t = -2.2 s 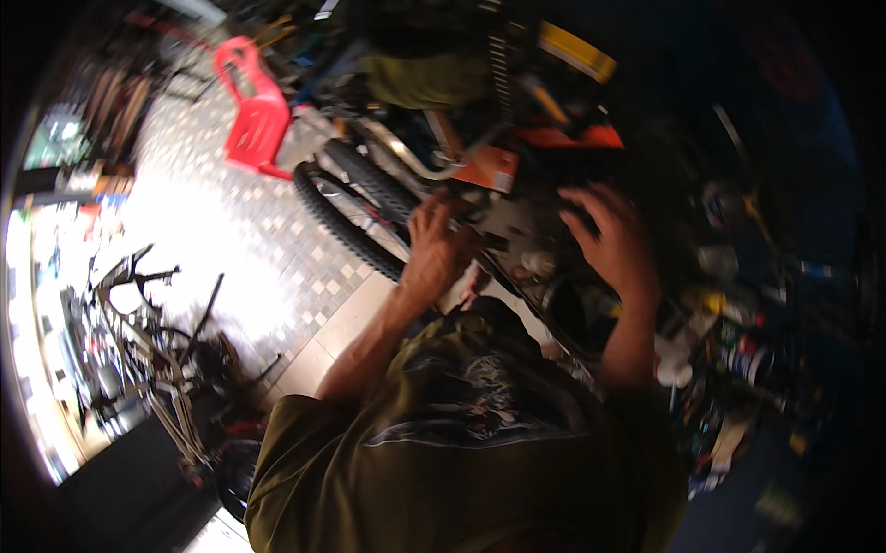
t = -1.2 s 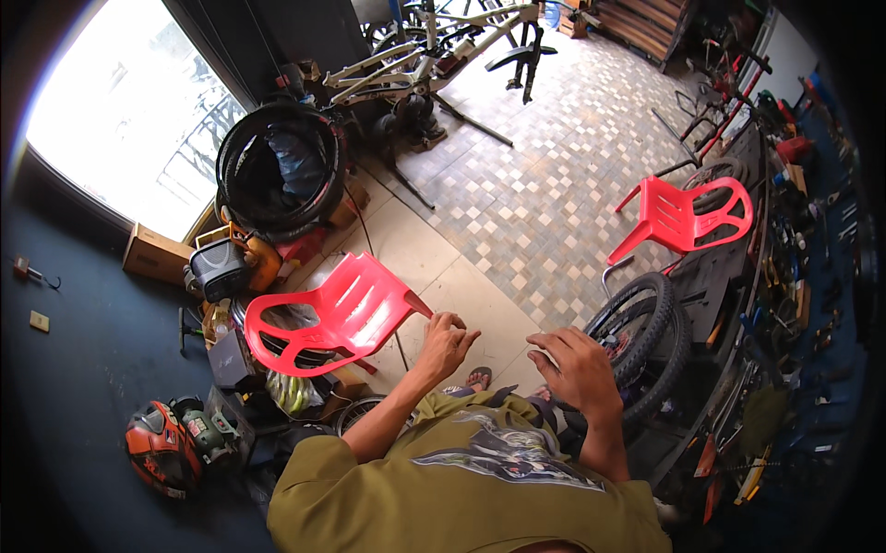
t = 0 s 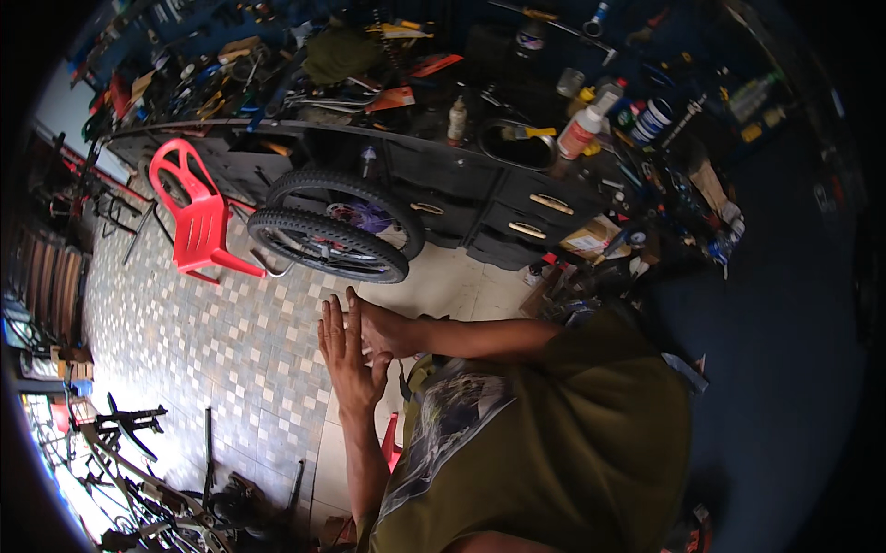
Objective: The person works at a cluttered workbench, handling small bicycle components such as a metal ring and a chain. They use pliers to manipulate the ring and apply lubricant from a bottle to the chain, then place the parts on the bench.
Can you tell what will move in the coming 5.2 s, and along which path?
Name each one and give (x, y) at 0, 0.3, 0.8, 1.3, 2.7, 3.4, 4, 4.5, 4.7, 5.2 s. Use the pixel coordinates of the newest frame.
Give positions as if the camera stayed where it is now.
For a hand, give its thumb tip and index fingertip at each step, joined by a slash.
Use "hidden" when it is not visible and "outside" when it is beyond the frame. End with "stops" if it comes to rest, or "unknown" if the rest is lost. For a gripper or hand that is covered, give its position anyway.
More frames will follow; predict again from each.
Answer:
white plastic bottle with red label: (579, 133) (579, 133) (579, 133) (579, 133) (581, 138) (582, 138) (601, 131) (501, 58) (349, 57) (211, 98)
yellow cup holding a small yellow bottle: (583, 100) (583, 100) (583, 100) (578, 108) (544, 76) (557, 73) stops
left hand: (386, 349)/(346, 301) (344, 315)/(306, 300) (444, 237)/(434, 220) (577, 168)/(555, 120) (583, 162)/(566, 131) (584, 160)/(566, 130) (604, 154)/(583, 125) (519, 82)/(479, 59) (376, 72)/(330, 66) (227, 97)/(201, 110)
right hand: (348, 297)/(331, 313) (418, 246)/(360, 289) (605, 128)/(596, 125) (573, 122)/(599, 103) (546, 88)/(552, 75) (552, 87)/(563, 69) (589, 161)/(599, 137) (566, 135)/(562, 93) (556, 129)/(548, 94) (486, 124)/(480, 103)

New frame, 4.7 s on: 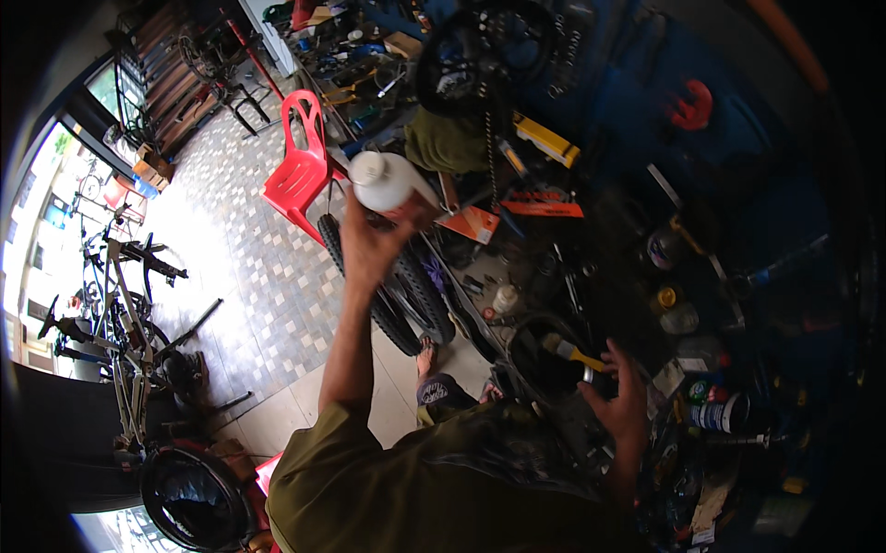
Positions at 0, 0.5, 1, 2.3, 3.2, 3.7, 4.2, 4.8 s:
white plastic bottle with red label: (386, 187) (320, 101) (344, 80) hidden hidden hidden hidden hidden
small black toothed pulley wheel: hidden hidden hidden hidden hidden (577, 324) (568, 323) (549, 323)
left hand: (418, 215)/(376, 179) (336, 109)/(312, 105) (359, 86)/(337, 88) (539, 299)/(556, 291) (574, 313)/(590, 309) (582, 337)/(583, 315) (565, 321)/(567, 312) (543, 323)/(544, 312)
right hand: (580, 388)/(612, 342) (502, 340)/(520, 311) (494, 343)/(515, 317) (627, 361)/(630, 353) (611, 307)/(618, 296) (588, 332)/(590, 322) (637, 336)/(651, 328) (604, 329)/(605, 320)

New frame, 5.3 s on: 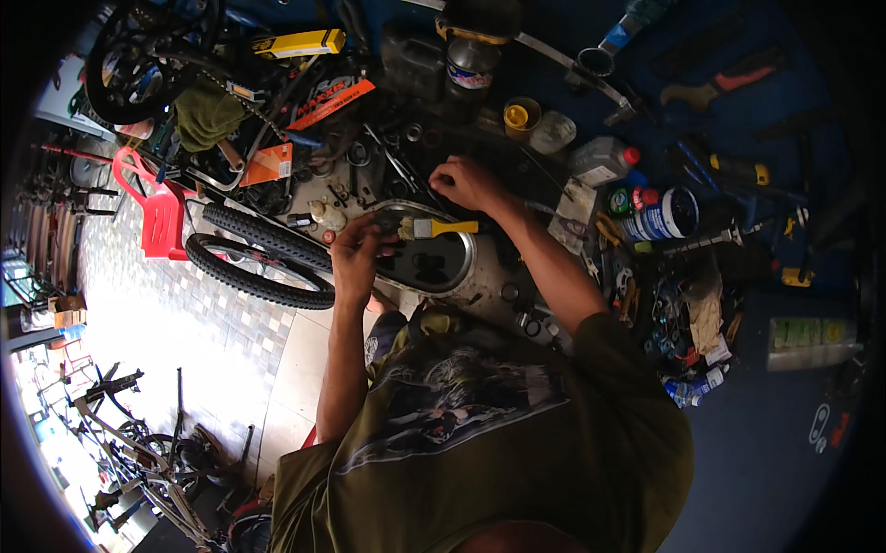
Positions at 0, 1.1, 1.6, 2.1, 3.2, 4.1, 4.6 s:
long thin steel wrench: (392, 158) (392, 158) (390, 121) (398, 131) stops
small black toothed pulley wheel: (388, 221) (378, 227) (381, 227) (383, 226) (390, 224) (410, 221) (411, 222)
left hand: (375, 228)/(378, 217) (366, 231)/(369, 219) (369, 233)/(373, 219) (372, 230)/(374, 219) (381, 231)/(382, 219) (402, 229)/(399, 215) (403, 228)/(402, 214)
right hand: (435, 186)/(435, 180) (423, 167)/(431, 145) (433, 128)/(434, 116) (425, 195)/(424, 184) (500, 148)/(502, 143) (537, 164)/(538, 156) (522, 186)/(530, 162)

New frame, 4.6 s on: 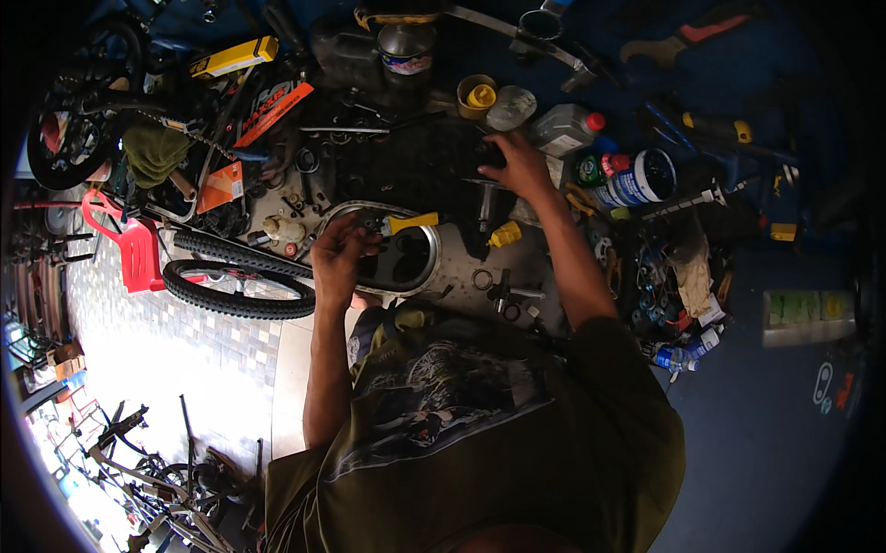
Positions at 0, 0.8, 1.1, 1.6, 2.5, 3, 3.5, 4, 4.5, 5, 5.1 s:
oval metal tray: (388, 250) (388, 250) (378, 248) (390, 250) (483, 274) (471, 269) stops
yellow-handled paintbrush: (406, 223) (406, 223) (388, 231) (398, 234) (491, 258) (469, 250) stops
black work mat: (418, 163) (418, 163) (418, 163) (418, 163) (418, 163) (394, 164) (381, 164) (375, 165) (374, 153) stops
small black toothed pulley wheel: (370, 223) (341, 257) (315, 274) (324, 277) hidden hidden hidden hidden hidden hidden hidden
left hand: (361, 231)/(359, 216) (319, 258)/(325, 250) (307, 266)/(312, 276) (337, 272)/(331, 264) (397, 295)/(400, 283) (319, 168)/(336, 156) (293, 187)/(303, 184) (283, 207)/(293, 205) stops
right hand: (485, 166)/(490, 140) (486, 171)/(491, 160) (451, 243)/(460, 227) (451, 254)/(455, 234) (543, 276)/(550, 259) (375, 220)/(381, 206) (367, 227)/(369, 220) (358, 233)/(361, 226) (376, 195)/(370, 171) (366, 188)/(361, 171) (355, 190)/(350, 170)

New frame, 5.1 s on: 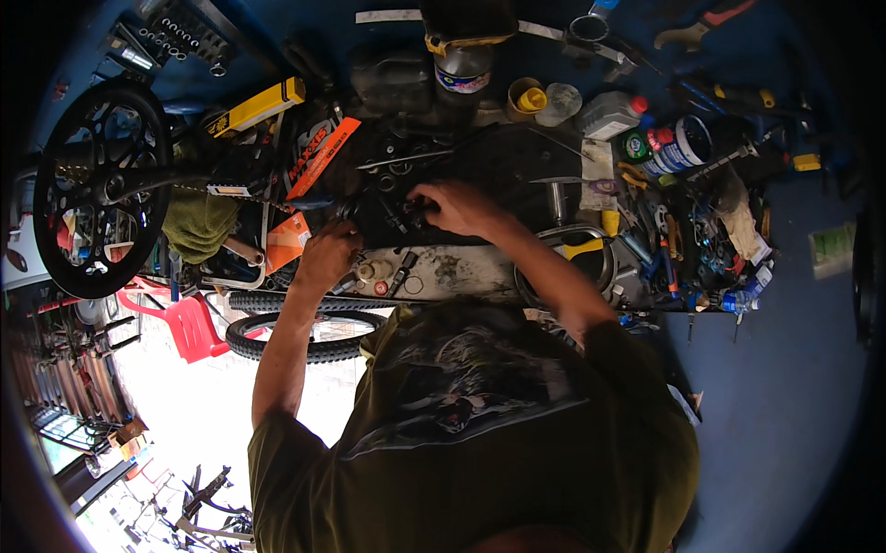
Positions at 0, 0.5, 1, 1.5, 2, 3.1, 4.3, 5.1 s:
black work mat: (468, 176) (462, 196) (494, 172) (466, 183) stops
small metal ring: hidden hidden hidden hidden (537, 149) (473, 222) (463, 270) (460, 273)
left hand: (354, 251)/(357, 246) (394, 178)/(401, 159) (397, 158)/(409, 143) (365, 182)/(372, 171) (436, 181)/(433, 162) (467, 219)/(465, 220) (459, 272)/(456, 274) (457, 277)/(456, 277)
right hand: (427, 215)/(416, 196) (475, 151)/(468, 136) (442, 215)/(451, 201) (535, 140)/(544, 134) (535, 151)/(531, 150) (478, 235)/(476, 207) (468, 288)/(469, 251) (467, 292)/(466, 248)

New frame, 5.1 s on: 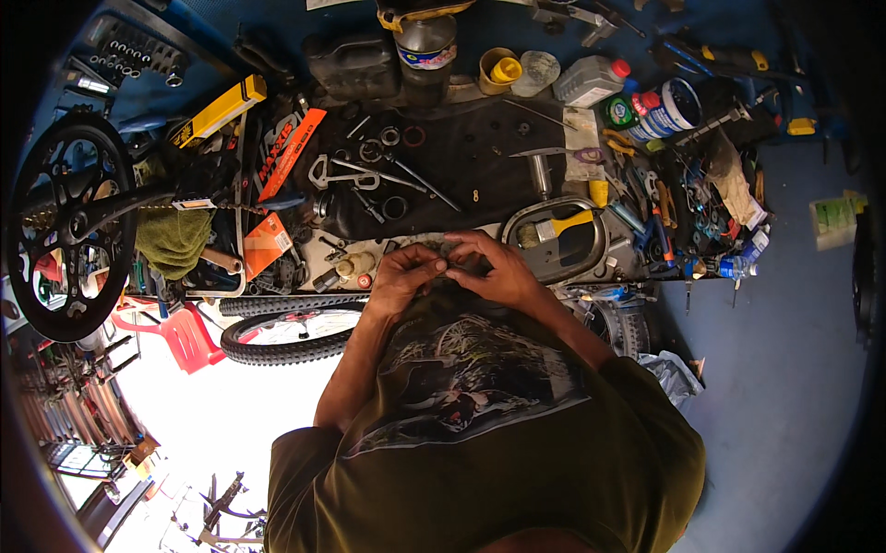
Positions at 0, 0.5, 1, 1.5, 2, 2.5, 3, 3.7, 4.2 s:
small metal ring: (444, 259) (445, 258) (449, 252) (440, 247) (441, 251) (435, 249) (433, 249) (438, 251) (441, 235)
left hand: (441, 262)/(440, 263) (442, 264)/(440, 263) (444, 259)/(441, 251) (434, 250)/(432, 252) (435, 253)/(431, 254) (433, 251)/(432, 257) (430, 249)/(434, 254) (431, 253)/(432, 259) (431, 236)/(434, 239)
right hand: (453, 277)/(448, 232) (455, 273)/(451, 230) (455, 268)/(450, 238) (450, 262)/(452, 243) (450, 269)/(444, 238) (451, 275)/(444, 246) (443, 278)/(441, 246) (446, 272)/(448, 242) (454, 248)/(454, 236)

